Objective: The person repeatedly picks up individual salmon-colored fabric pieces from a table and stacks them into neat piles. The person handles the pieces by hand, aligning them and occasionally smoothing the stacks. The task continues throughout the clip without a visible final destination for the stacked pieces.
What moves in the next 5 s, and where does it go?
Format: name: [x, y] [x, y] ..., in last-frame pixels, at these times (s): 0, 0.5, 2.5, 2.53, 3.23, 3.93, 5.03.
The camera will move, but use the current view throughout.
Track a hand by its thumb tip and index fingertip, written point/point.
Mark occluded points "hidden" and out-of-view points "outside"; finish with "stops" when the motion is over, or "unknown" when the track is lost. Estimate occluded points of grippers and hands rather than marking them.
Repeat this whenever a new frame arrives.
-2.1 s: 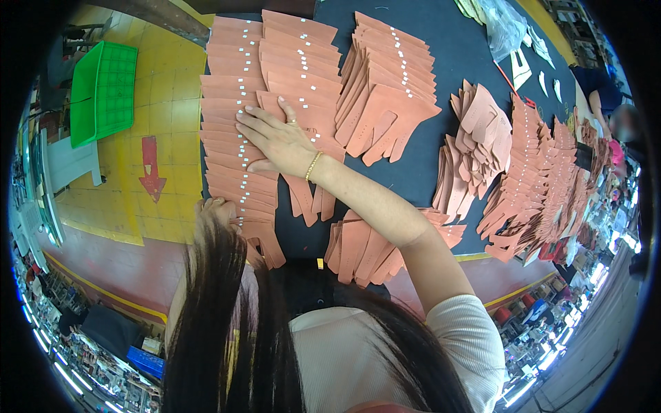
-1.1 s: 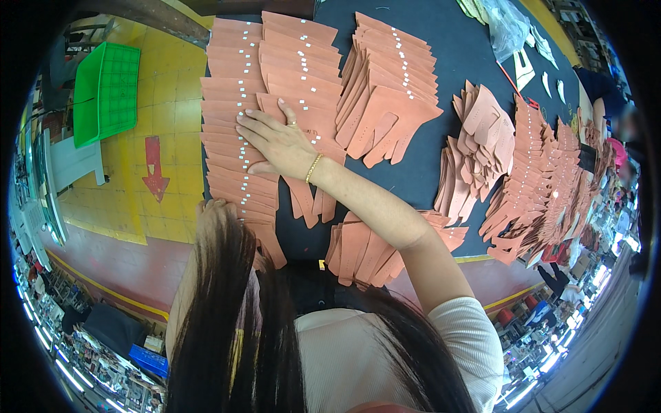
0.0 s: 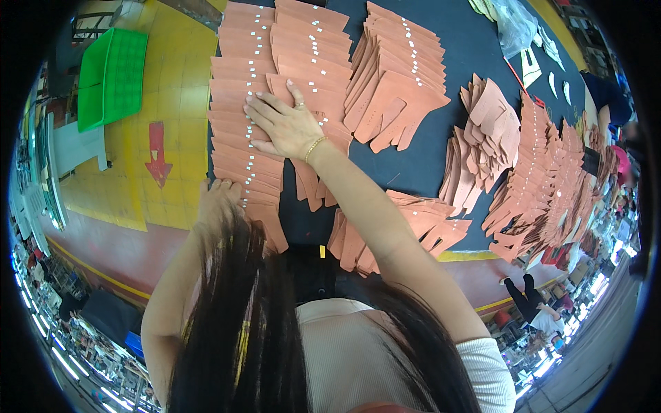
salmon forked fabric piece: hidden hidden [261, 167] [261, 167] [240, 169] [387, 84] [399, 94]
left hand: [237, 210]/[234, 196] [241, 212]/[236, 194] [246, 201]/[242, 167] [245, 202]/[242, 169] [242, 206]/[236, 197] [234, 201]/[230, 175] [223, 189]/[223, 166]
right hand: [254, 141]/[250, 107] [255, 139]/[251, 108] [267, 162]/[269, 154] [267, 165]/[270, 157] [274, 181]/[274, 174] [419, 93]/[426, 87] [397, 145]/[408, 136]

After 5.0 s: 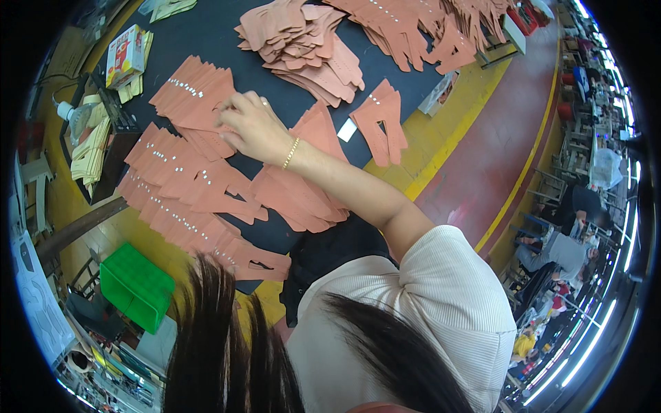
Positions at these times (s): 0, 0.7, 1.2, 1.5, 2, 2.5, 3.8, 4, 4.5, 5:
salmon forked fabric piece: [299, 178] [299, 178] [299, 178] [299, 178] [299, 178] [299, 178] [299, 178] [301, 160] [303, 160] [218, 104]
left hand: [227, 267]/[209, 255] [223, 261]/[204, 251] [226, 264]/[207, 253] [233, 266]/[210, 252] [236, 265]/[213, 250] [240, 262]/[209, 242] [242, 262]/[218, 250] [243, 264]/[225, 256] [242, 265]/[228, 259] [245, 265]/[231, 259]
right hand: [227, 137]/[222, 126] [275, 175]/[274, 170] [307, 154]/[303, 149] [317, 141]/[310, 130] [319, 140]/[305, 123] outside [244, 227]/[229, 215] [305, 143]/[290, 137] [304, 139]/[300, 137] [221, 88]/[219, 82]

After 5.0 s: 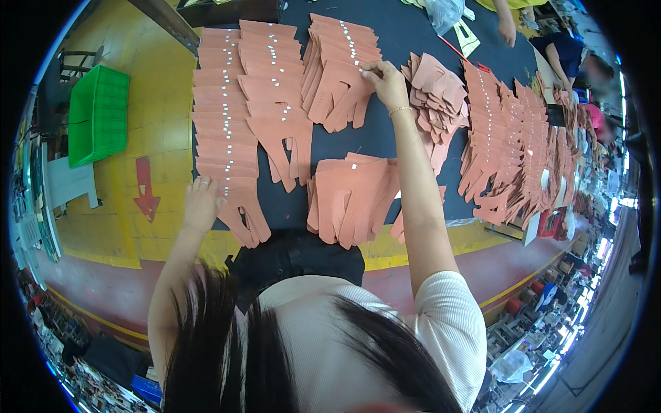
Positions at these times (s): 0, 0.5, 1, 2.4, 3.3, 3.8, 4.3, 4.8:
salmon forked fabric piece: hidden hidden [235, 178] [347, 82] [354, 79] [354, 79] [354, 79] hidden
salmon forked fabric piece: [346, 184] [346, 184] [346, 184] [346, 184] [346, 184] [347, 186] [342, 126] [348, 84]
right hand: [363, 73]/[366, 68] [364, 69]/[369, 56] [249, 177]/[249, 169] [365, 77]/[367, 73] [361, 155]/[361, 147] [364, 180]/[363, 166] [366, 116]/[366, 112] [365, 77]/[366, 75]

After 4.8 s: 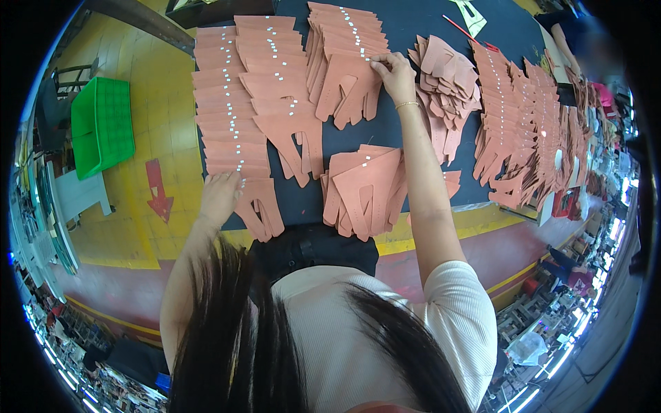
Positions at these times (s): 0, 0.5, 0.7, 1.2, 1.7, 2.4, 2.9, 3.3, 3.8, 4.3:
salmon forked fabric piece: hidden hidden hidden hidden hidden hidden hidden [248, 182] [243, 184] [246, 160]
left hand: [238, 193]/[236, 182] [238, 193]/[237, 180] [239, 191]/[238, 180] [239, 191]/[239, 178] [242, 191]/[241, 175] [243, 189]/[240, 176] [242, 187]/[237, 172] [241, 190]/[240, 181] [240, 203]/[240, 198] [239, 191]/[242, 183]
right hand: [371, 64]/[373, 61] [373, 63]/[373, 59] [374, 64]/[375, 59] [374, 62]/[375, 58] [375, 59]/[377, 55] [269, 155]/[266, 150] [266, 186]/[262, 179] [263, 186]/[262, 181] [254, 181]/[255, 174] [271, 152]/[274, 146]

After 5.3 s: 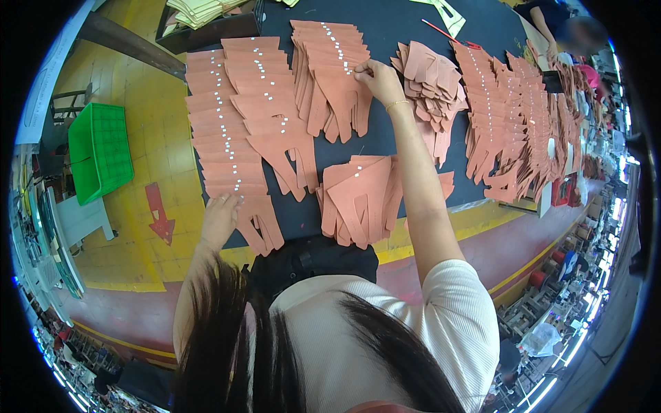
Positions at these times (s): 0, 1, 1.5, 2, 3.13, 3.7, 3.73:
left hand: [234, 210]/[238, 201] [234, 206]/[236, 193] [234, 205]/[235, 193] [233, 204]/[233, 192] [222, 198]/[222, 188] [236, 205]/[238, 193] [236, 205]/[238, 193]
right hand: [357, 76]/[359, 71] [371, 183]/[365, 167] [372, 183]/[369, 170] [369, 184]/[368, 170] [360, 180]/[362, 163] [371, 181]/[373, 163] [371, 181]/[374, 164]

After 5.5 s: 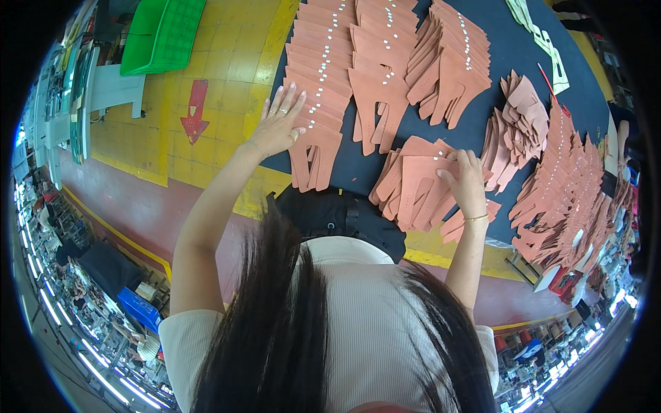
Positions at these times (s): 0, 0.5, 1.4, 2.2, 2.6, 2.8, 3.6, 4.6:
salmon forked fabric piece: hidden [428, 173] [448, 76] [453, 77] [454, 78] [454, 78] [454, 78] hidden
salmon forked fabric piece: hidden hidden hidden hidden [315, 115] [315, 116] [327, 95] [450, 80]
left hand: [299, 129]/[302, 92] [300, 128]/[304, 93] [293, 129]/[303, 101] [296, 131]/[301, 103] [301, 128]/[304, 103] [299, 129]/[301, 108] [294, 128]/[298, 124] [291, 116]/[301, 111]

